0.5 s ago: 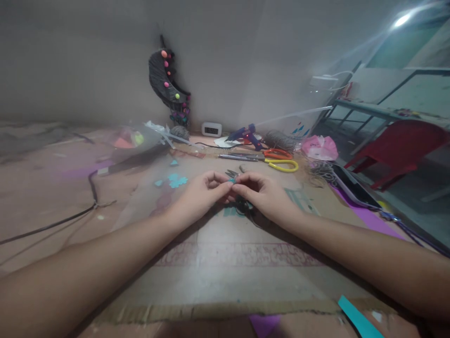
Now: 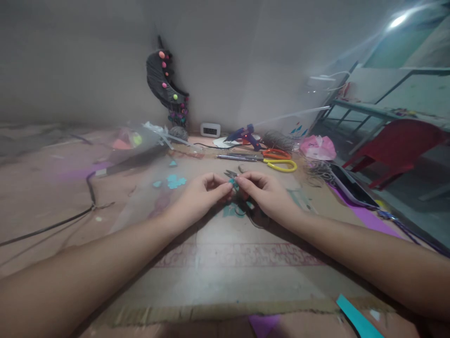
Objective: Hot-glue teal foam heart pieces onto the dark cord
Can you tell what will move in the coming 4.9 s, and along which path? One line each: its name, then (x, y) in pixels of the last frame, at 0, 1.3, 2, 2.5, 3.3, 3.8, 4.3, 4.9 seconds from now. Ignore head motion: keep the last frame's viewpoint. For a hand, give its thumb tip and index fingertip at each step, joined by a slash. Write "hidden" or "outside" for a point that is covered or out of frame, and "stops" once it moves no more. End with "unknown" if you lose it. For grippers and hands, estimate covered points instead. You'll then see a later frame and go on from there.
left hand: (236, 185)/(230, 191) (235, 187)/(229, 189) (234, 184)/(233, 187) (233, 187)/(231, 190) (232, 193)/(233, 193) (230, 193)/(233, 190) (230, 186)/(230, 191) (233, 192)/(232, 197)
right hand: (236, 179)/(236, 188) (234, 185)/(234, 189) (238, 191)/(238, 195) (239, 193)/(239, 196) (238, 192)/(237, 196) (234, 193)/(232, 197) (238, 187)/(236, 195) (241, 184)/(242, 197)

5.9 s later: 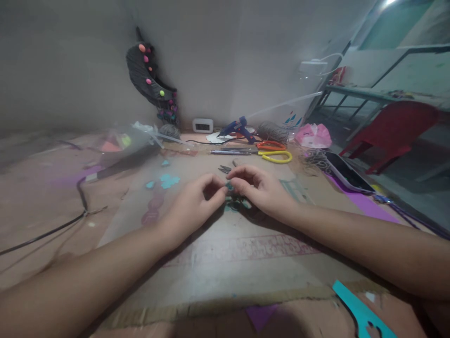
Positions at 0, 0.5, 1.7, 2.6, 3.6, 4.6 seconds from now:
left hand: (225, 190)/(226, 193) (226, 192)/(227, 196) (225, 183)/(225, 182) (219, 173)/(225, 180) (223, 183)/(224, 189) (223, 183)/(224, 189)

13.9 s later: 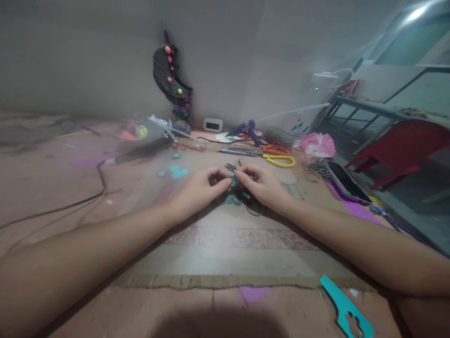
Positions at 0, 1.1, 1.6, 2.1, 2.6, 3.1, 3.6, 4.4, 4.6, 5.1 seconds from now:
pink thread snips: (233, 168) (233, 168) (233, 168) (237, 169) (241, 170) (240, 171) (240, 172) (241, 170) (244, 166) (240, 172)

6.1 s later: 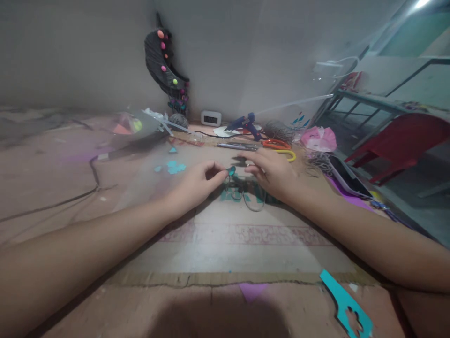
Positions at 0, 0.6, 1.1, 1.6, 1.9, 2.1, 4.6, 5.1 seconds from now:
teal foam heart piece: (232, 172) (232, 169) (234, 171) (232, 174) (231, 170) (231, 170) (223, 162) (224, 162)
left hand: (229, 173)/(226, 181) (229, 170)/(226, 178) (229, 167)/(231, 172) (231, 173)/(227, 182) (229, 169)/(225, 179) (228, 168)/(225, 178) (220, 160)/(217, 169) (220, 160)/(216, 169)
right hand: (244, 167)/(237, 156) (241, 161)/(240, 167) (235, 174)/(238, 181) (237, 167)/(238, 179) (258, 146)/(259, 139) (257, 143)/(260, 128) unknown

